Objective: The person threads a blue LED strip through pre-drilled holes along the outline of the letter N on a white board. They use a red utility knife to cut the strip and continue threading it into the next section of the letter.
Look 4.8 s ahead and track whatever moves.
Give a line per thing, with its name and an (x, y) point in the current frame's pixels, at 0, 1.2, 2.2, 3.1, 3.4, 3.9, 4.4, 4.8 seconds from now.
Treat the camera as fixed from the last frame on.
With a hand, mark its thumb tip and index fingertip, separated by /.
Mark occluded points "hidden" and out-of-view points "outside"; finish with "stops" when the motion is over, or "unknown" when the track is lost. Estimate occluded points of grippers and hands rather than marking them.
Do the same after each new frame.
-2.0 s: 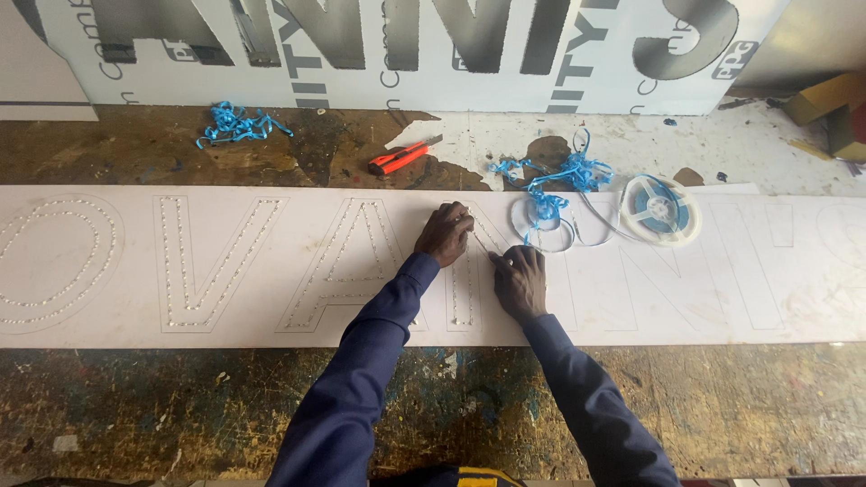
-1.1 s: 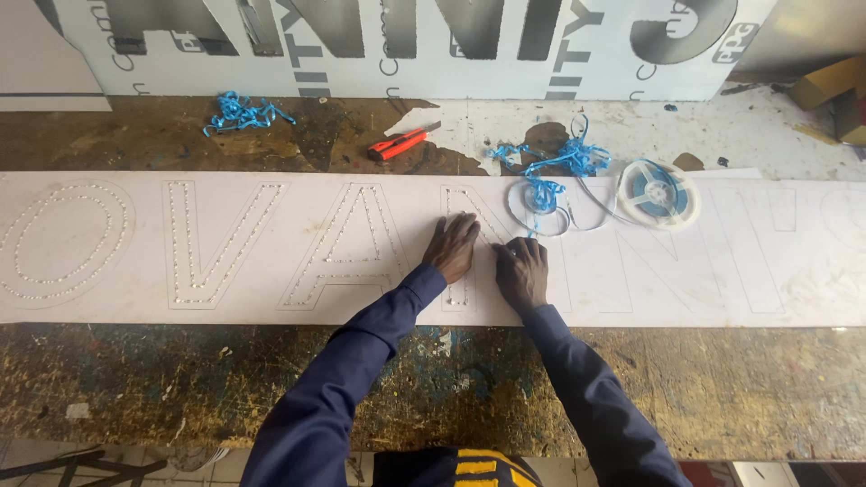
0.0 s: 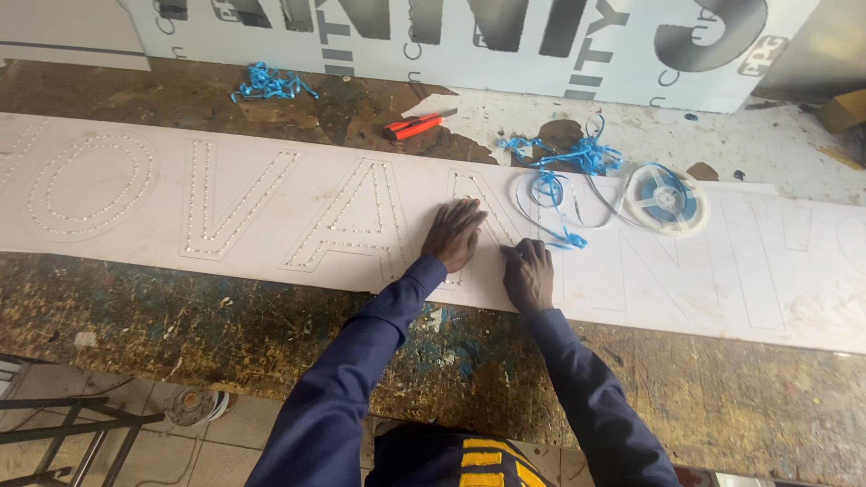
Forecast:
white LED strip: (498, 238) (505, 238) (511, 246) (503, 253) (505, 253) (505, 254) (506, 255) (523, 224)
curled blue backing tape: (563, 230) (568, 244) (572, 255) (547, 255) (553, 255) (555, 248) (566, 228) (549, 202)
left hand: (478, 230)/(485, 213) (492, 245)/(488, 216) (489, 241)/(484, 213) (481, 229)/(480, 210) (480, 226)/(480, 206) (480, 226)/(481, 208) (464, 187)/(472, 187) (468, 187)/(471, 184)
right hand: (511, 257)/(503, 250) (521, 253)/(512, 251) (528, 267)/(518, 258) (522, 272)/(509, 266) (525, 272)/(514, 263) (522, 272)/(512, 264) (518, 278)/(513, 271) (550, 253)/(544, 248)

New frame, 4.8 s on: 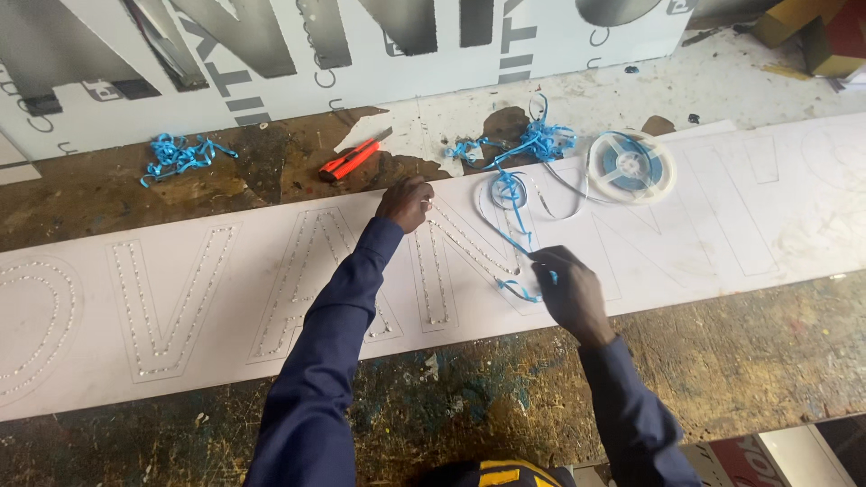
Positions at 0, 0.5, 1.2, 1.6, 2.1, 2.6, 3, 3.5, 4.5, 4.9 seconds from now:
white LED strip: (495, 233) (480, 253) (438, 203) (439, 202) (453, 205) (478, 235) (476, 234) (474, 234) (478, 235) (460, 216)
curled blue backing tape: (528, 280) (533, 283) (484, 284) (484, 284) (484, 284) (496, 247) (510, 248) (519, 241) (531, 239) (549, 263)
left hand: (428, 204)/(430, 200) (428, 201)/(430, 198) (434, 197)/(432, 196) (433, 199)/(430, 196) (436, 194)/(433, 194) (435, 192)/(432, 193) (434, 190)/(430, 193) (435, 186)/(430, 194) (431, 195)/(422, 179) (433, 200)/(413, 186)
right hand: (532, 263)/(525, 259) (494, 268)/(495, 264) (438, 210)/(436, 203) (440, 212)/(442, 206) (462, 218)/(463, 217) (518, 270)/(511, 263) (512, 274)/(504, 269) (512, 272)/(504, 267) (514, 274)/(506, 270) (488, 242)/(465, 224)

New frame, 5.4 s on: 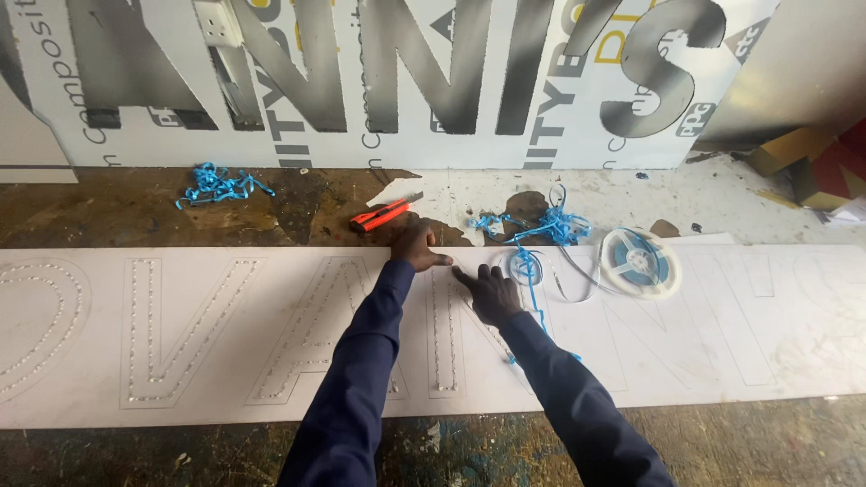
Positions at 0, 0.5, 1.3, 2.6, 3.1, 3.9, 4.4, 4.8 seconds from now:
white LED strip: (459, 275) (472, 282) (495, 331) (509, 352) (517, 362) (548, 377) (531, 368) (533, 373)
curled blue backing tape: (547, 330) (547, 330) (547, 330) (576, 375) (577, 375) (609, 376) (635, 400) (635, 400)
left hand: (453, 265)/(432, 248) (439, 275)/(457, 259) (469, 296)/(464, 275) (490, 353)/(492, 325) (505, 369)/(503, 341) (525, 390)/(514, 352) (530, 417)/(516, 355) (536, 411)/(523, 361)
right hand: (481, 296)/(452, 269) (498, 317)/(473, 291) (519, 365)/(509, 356) (538, 388)/(528, 374) (531, 389)/(533, 385) (626, 418)/(616, 400) (540, 381)/(536, 363) (540, 382)/(541, 382)

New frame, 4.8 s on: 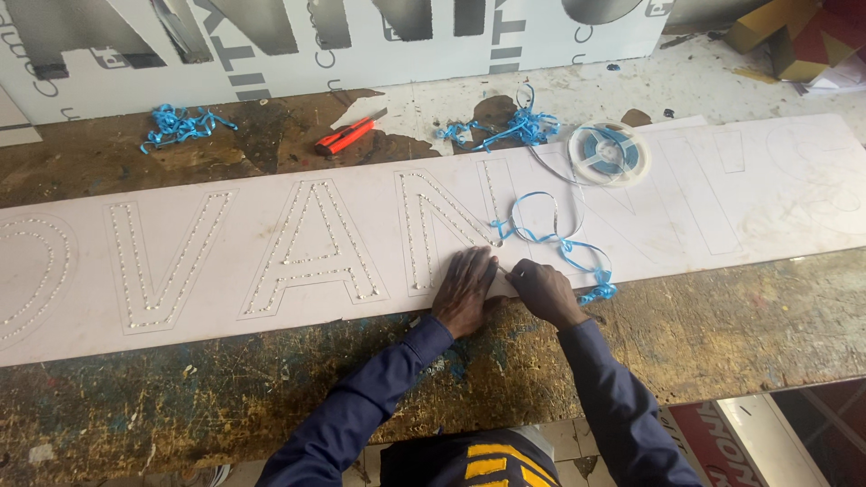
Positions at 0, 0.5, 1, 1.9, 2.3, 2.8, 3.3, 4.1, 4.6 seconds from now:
white LED strip: (505, 271) (510, 277) (511, 281) (516, 276) (514, 272) (513, 273) (514, 273) (537, 271) (539, 269)
curled blue backing tape: (595, 280) (595, 280) (595, 280) (595, 280) (595, 280) (595, 280) (595, 280) (575, 256) (579, 260)
left hand: (509, 303)/(495, 260) (508, 301)/(501, 268) (497, 297)/(505, 278) (503, 274)/(503, 275) (504, 272)/(505, 272) (509, 271)/(508, 263) (512, 273)/(510, 266) stops
right hand: (511, 277)/(514, 279) (511, 282)/(515, 284) (512, 283)/(518, 286) (523, 273)/(525, 272) (517, 272)/(524, 271) (517, 273)/(523, 272) (515, 273)/(521, 272) (556, 266)/(564, 268) (567, 264)/(568, 267)

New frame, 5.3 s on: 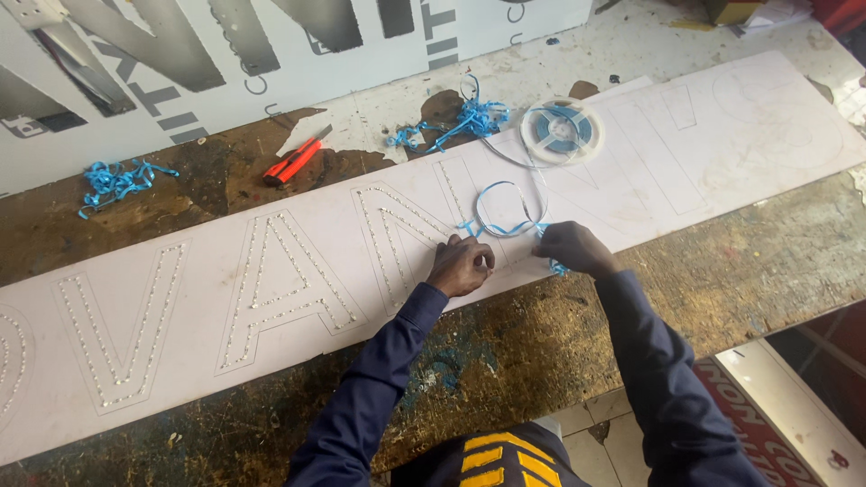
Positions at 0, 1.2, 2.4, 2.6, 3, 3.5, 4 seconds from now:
white LED strip: (514, 262) (528, 255) (512, 248) (518, 245) (512, 241) (503, 239) (502, 237)
curled blue backing tape: (549, 250) (547, 232) (540, 210) stops
left hand: (491, 272)/(489, 270) (503, 268)/(508, 265) (501, 265)/(500, 268) (497, 269)/(500, 268) (497, 267)/(500, 272) (498, 263)/(497, 261) (502, 265)/(498, 247)
right hand: (533, 246)/(539, 251) (550, 245)/(549, 243) (511, 258)/(507, 257) (516, 272)/(516, 274) (510, 260)/(508, 262) (508, 258)/(499, 254) (502, 263)/(505, 238)

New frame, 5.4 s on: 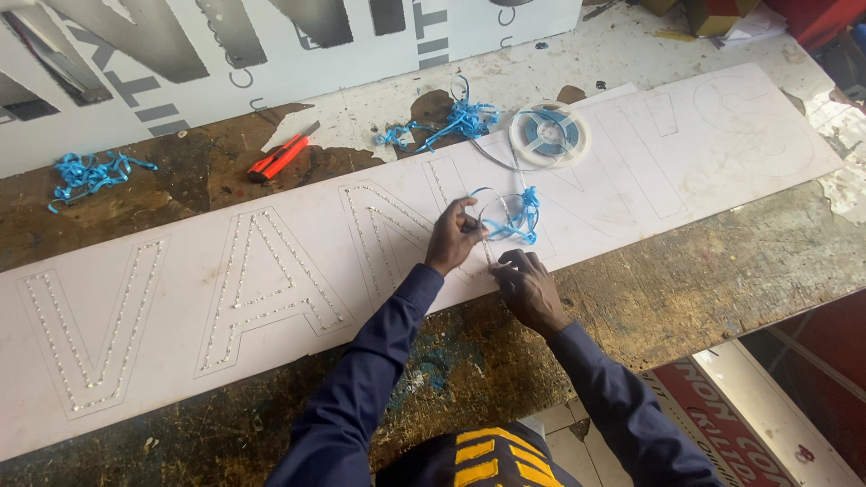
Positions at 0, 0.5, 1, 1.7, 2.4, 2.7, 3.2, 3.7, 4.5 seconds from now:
white LED strip: (487, 252) (478, 226) (473, 223) (482, 242) (480, 233) (482, 232) (478, 234) (472, 228) (470, 235)
curled blue backing tape: (521, 219) (448, 127) (417, 125) stops
left hand: (485, 231)/(478, 202) (441, 110)/(429, 77) (463, 207)/(458, 210) (485, 233)/(477, 206) (476, 201)/(473, 176) (482, 204)/(482, 178) (467, 204)/(467, 183) (462, 204)/(462, 187) (462, 204)/(461, 189)
right hand: (500, 279)/(494, 276) (498, 275)/(489, 275) (499, 282)/(491, 275) (498, 285)/(488, 280) (497, 273)/(497, 254) (484, 280)/(491, 266) (488, 270)/(498, 250) (487, 271)/(490, 265) (498, 286)/(490, 277)

